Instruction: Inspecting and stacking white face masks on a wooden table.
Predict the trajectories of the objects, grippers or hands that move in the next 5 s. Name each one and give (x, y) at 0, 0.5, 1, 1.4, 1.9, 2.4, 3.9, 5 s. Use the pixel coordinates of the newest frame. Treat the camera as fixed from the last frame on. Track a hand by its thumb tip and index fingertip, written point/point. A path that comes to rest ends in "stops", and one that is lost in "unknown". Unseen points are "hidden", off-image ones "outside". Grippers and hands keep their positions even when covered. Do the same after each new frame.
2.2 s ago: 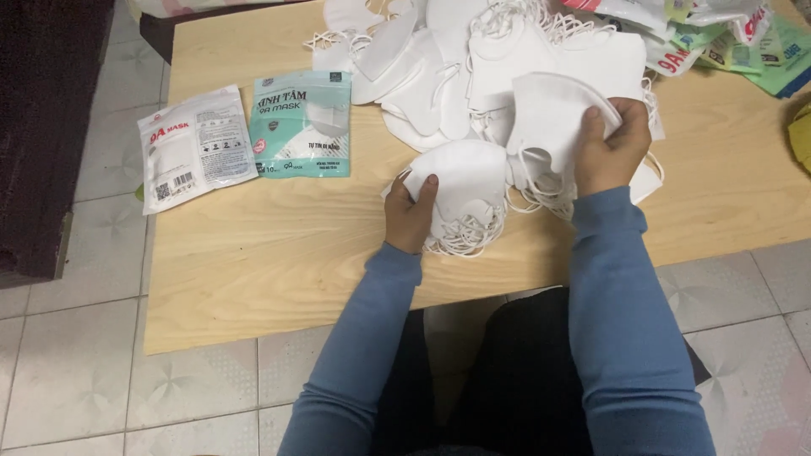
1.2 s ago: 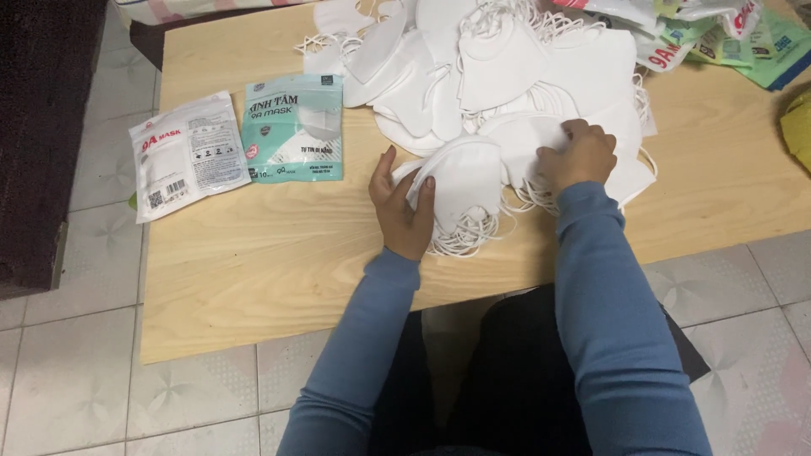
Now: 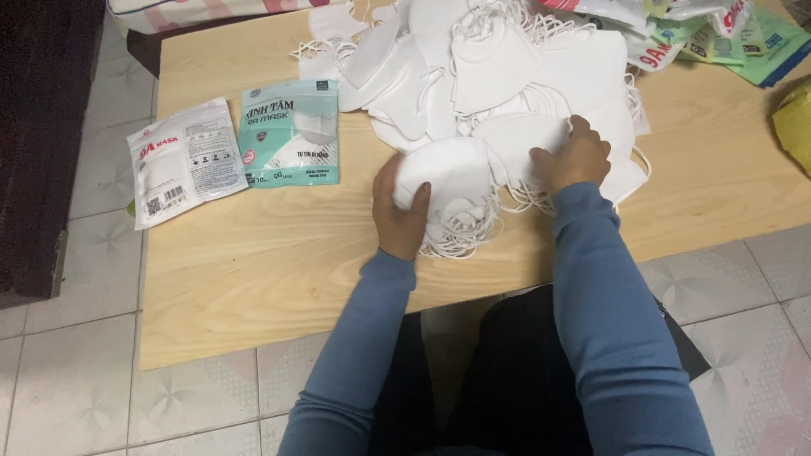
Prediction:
white face mask: (522, 143) (530, 110) (448, 165) (447, 166) (437, 171) hidden hidden hidden
white face mask: hidden hidden (506, 141) (515, 146) (507, 115) (447, 170) hidden hidden
white face mask: hidden hidden hidden hidden hidden (511, 145) (472, 136) hidden
left hand: (427, 182)/(395, 152) (425, 183)/(426, 176) (420, 178)/(423, 178) (419, 178)/(424, 181) (416, 175)/(422, 182) (422, 181)/(417, 178) (413, 179)/(420, 179) (393, 172)/(418, 169)
right hand: (542, 152)/(576, 121) (555, 112)/(561, 111) (516, 136)/(535, 123) (545, 150)/(555, 138) (558, 116)/(562, 115) (530, 138)/(546, 130) (520, 133)/(520, 134) (495, 144)/(489, 147)

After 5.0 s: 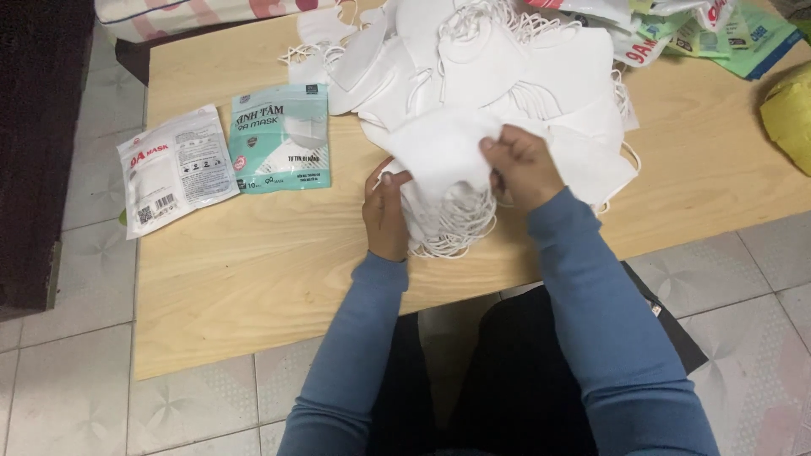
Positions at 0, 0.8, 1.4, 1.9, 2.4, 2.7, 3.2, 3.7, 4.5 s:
stack of white face masks: (446, 210) (449, 200) (442, 213) (449, 193) (460, 194) (454, 199) (459, 192) (453, 194) (448, 197)
white face mask: (442, 148) (438, 164) hidden hidden hidden hidden hidden hidden hidden
white face mask: hidden (502, 150) (437, 160) (445, 156) (453, 165) hidden hidden hidden hidden
white face mask: hidden hidden (586, 169) (566, 153) (604, 116) (470, 164) (468, 160) (462, 163) hidden
white face mask: hidden hidden hidden hidden hidden (595, 163) (573, 157) (584, 147) (457, 166)
left hand: (387, 173)/(413, 170) (415, 174)/(416, 164) (391, 176)/(401, 161) (418, 166)/(414, 147) (430, 179)/(426, 143) (398, 159)/(406, 184) (425, 170)/(398, 130) (424, 170)/(426, 157) (420, 163)/(417, 154)
right hand: (489, 143)/(483, 147) (530, 153)/(543, 136) (477, 156)/(479, 148) (580, 152)/(624, 133) (618, 106)/(629, 98) (477, 133)/(478, 118) (598, 159)/(630, 139) (633, 140)/(630, 134) (564, 136)/(574, 123)

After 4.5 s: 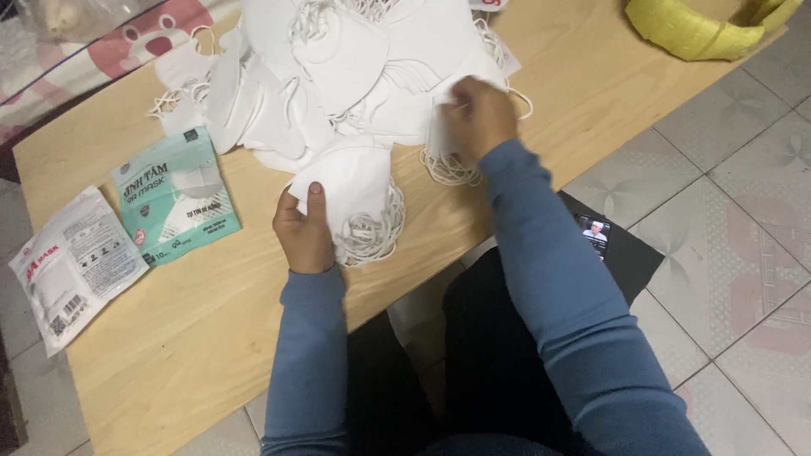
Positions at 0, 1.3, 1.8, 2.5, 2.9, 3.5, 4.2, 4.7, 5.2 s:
stack of white face masks: (352, 209) (362, 216) (355, 207) (363, 225) (363, 225) (363, 225) (363, 225) (365, 214) (363, 213)
white face mask: hidden (356, 180) (346, 167) (314, 169) hidden hidden hidden hidden hidden
white face mask: hidden hidden (460, 133) (397, 130) (360, 176) (357, 181) (359, 185) (363, 175) (364, 178)
white face mask: hidden hidden hidden hidden hidden hidden hidden (448, 130) (435, 82)
left hand: (314, 185)/(308, 177) (321, 188)/(320, 187) (308, 185)/(314, 190) (297, 196)/(303, 206) (314, 196)/(321, 185) (312, 201)/(322, 197) (320, 200)/(264, 168) (325, 183)/(321, 167) (337, 194)/(337, 179)
right hand: (449, 108)/(454, 92) (379, 138)/(376, 132) (490, 129)/(499, 112) (427, 105)/(431, 89) (380, 131)/(383, 124) (385, 134)/(383, 131) (383, 141)/(381, 128) (477, 130)/(490, 110) (466, 81)/(472, 75)

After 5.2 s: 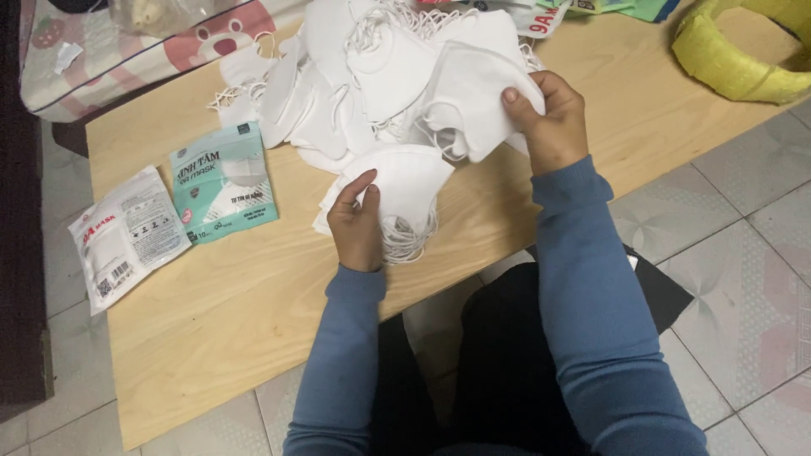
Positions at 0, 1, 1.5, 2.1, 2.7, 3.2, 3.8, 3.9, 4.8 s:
stack of white face masks: (395, 212) (404, 220) (378, 193) (445, 163) (465, 152) (442, 167) stops
white face mask: (479, 94) (397, 160) (269, 179) (330, 187) (377, 194) (380, 201) hidden hidden hidden
white face mask: hidden hidden hidden hidden hidden (479, 136) (368, 209) (364, 213) (373, 206)
left hand: (373, 191)/(375, 176) (360, 190)/(356, 184) (251, 217)/(243, 185) (306, 213)/(308, 200) (353, 211)/(352, 181) (357, 221)/(329, 180) (346, 203)/(344, 194) (348, 205)/(344, 197) (345, 210)/(340, 198)
right hand: (510, 95)/(515, 89) (424, 146)/(422, 142) (340, 238)/(341, 143) (434, 177)/(424, 140) (487, 113)/(498, 87) (511, 113)/(509, 104) (373, 176)/(368, 168) (365, 180)/(363, 167) (476, 127)/(473, 117)

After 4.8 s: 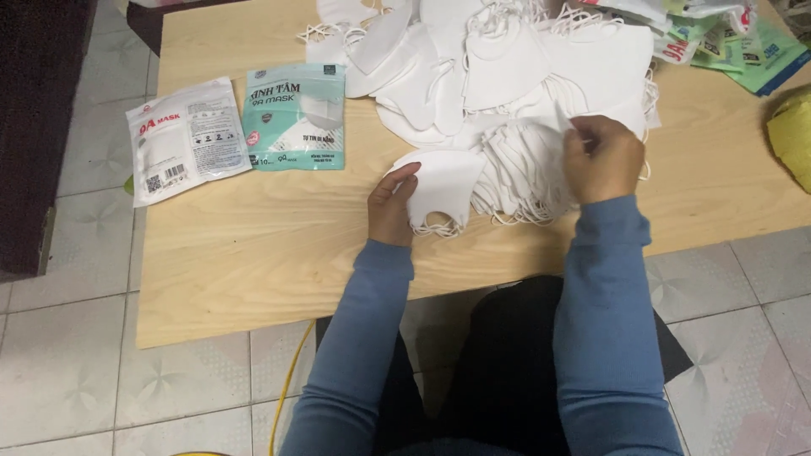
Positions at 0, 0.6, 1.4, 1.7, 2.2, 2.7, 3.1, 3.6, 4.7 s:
white face mask: (561, 139) (436, 187) (439, 186) hidden hidden hidden hidden hidden hidden
white face mask: hidden hidden (512, 153) (430, 184) (439, 182) (444, 187) hidden hidden hidden
white face mask: hidden hidden hidden (568, 148) (552, 141) (526, 141) (431, 178) (443, 183) hidden
white face mask: hidden hidden hidden hidden hidden hidden (560, 145) (546, 132) (441, 178)
left hand: (413, 178)/(412, 164) (403, 175)/(404, 173) (409, 175)/(393, 146) (398, 164)/(409, 158) (410, 174)/(384, 145) (403, 168)/(408, 158) (410, 177)/(404, 163) stops
right hand: (577, 138)/(577, 126) (479, 154)/(475, 138) (535, 157)/(533, 143) (448, 184)/(438, 173) (546, 181)/(559, 153) (493, 170)/(491, 158) (451, 187)/(453, 171) (534, 146)/(537, 133) (563, 176)/(561, 158)

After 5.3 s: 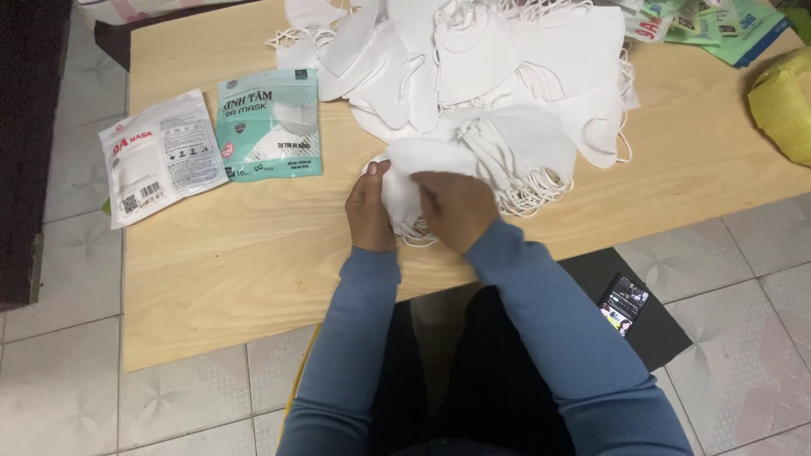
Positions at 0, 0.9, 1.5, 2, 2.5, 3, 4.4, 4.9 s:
white face mask: (532, 136) (511, 131) (408, 174) (420, 178) hidden hidden hidden hidden
white face mask: hidden hidden (530, 135) (528, 129) (422, 165) (415, 177) hidden hidden
white face mask: hidden hidden hidden hidden (527, 136) (515, 133) (408, 172) (407, 171)
white face mask: hidden hidden hidden hidden hidden hidden (518, 133) (478, 135)
left hand: (372, 162)/(385, 160) (387, 176)/(381, 161) (392, 175)/(372, 156) (393, 180)/(384, 159) (382, 169)/(386, 162) (392, 178)/(364, 149) (388, 177)/(386, 175) (387, 180)/(381, 168)
right hand: (428, 193)/(414, 174) (505, 162)/(504, 151) (432, 195)/(422, 186) (539, 157)/(539, 147) (433, 193)/(430, 178) (509, 166)/(520, 144) (527, 162)/(525, 154) (462, 168)/(458, 164)

